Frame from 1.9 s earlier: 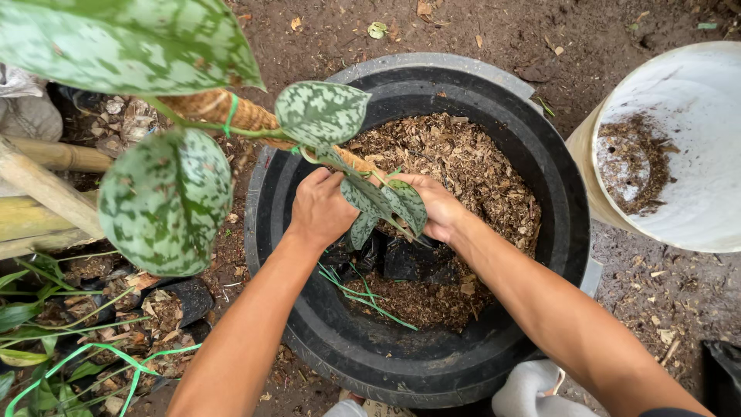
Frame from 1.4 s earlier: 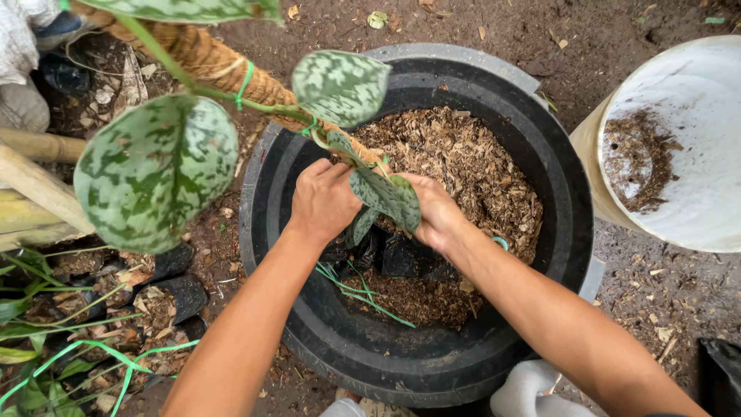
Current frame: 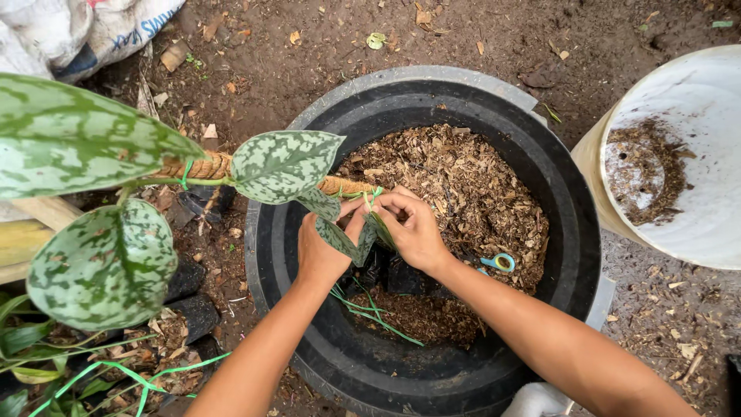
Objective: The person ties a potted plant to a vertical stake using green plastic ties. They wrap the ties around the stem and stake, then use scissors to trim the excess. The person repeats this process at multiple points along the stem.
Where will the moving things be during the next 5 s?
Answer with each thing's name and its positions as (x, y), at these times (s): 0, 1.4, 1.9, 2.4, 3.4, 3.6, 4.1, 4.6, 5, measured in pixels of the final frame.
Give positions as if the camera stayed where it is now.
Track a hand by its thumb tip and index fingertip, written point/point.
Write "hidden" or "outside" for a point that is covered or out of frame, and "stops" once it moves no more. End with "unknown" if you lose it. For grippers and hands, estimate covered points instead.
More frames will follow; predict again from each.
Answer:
variegated plant tied to a coir stake: (249, 174) (222, 200) (226, 201) (226, 201) (239, 228) (248, 243) (232, 235) (225, 253) (234, 224)
left hand: (365, 208)/(364, 197) (357, 216)/(361, 214) (355, 213)/(360, 214) (342, 213)/(347, 214) (351, 226)/(353, 224) (366, 237)/(367, 227) (363, 227)/(362, 223) (353, 221)/(356, 222) (358, 220)/(357, 211)
right hand: (374, 210)/(369, 208) (367, 214)/(365, 216) (369, 214)/(372, 216) (372, 210)/(375, 213) (375, 213)/(372, 219) (376, 217)/(369, 219) (373, 223)/(365, 219) (368, 227)/(363, 218) (372, 219)/(366, 215)

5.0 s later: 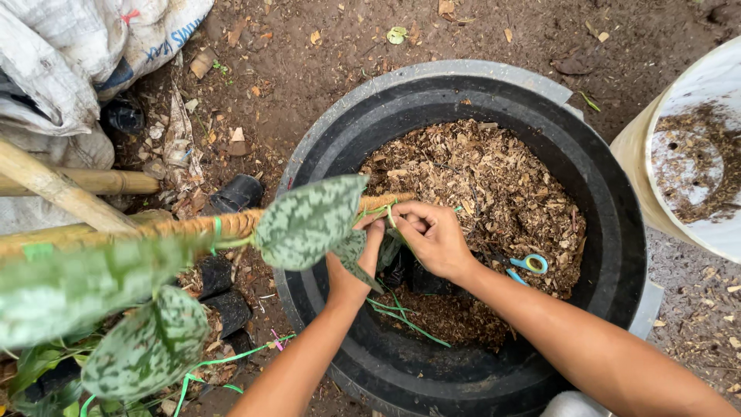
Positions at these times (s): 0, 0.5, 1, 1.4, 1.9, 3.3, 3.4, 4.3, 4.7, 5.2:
variegated plant tied to a coir stake: (261, 228) (283, 198) (294, 180) (297, 183) (296, 194) (276, 210) (276, 208) (307, 173) (307, 157) (262, 191)
left hand: (381, 222)/(380, 212) (388, 212)/(391, 200) (392, 207)/(388, 207) (388, 208)/(401, 198) (388, 213)/(395, 201) (391, 217)/(387, 211) (389, 216)/(384, 213) (367, 236)/(368, 216) (359, 235)/(350, 222) (349, 340)/(364, 288)
right hand: (395, 221)/(389, 217) (403, 214)/(398, 210) (410, 208)/(404, 208) (410, 209)/(402, 209) (407, 214)/(400, 216) (403, 214)/(397, 214) (403, 216)/(397, 216) (419, 190)/(419, 188) (426, 195)/(422, 183) (508, 223)/(493, 203)

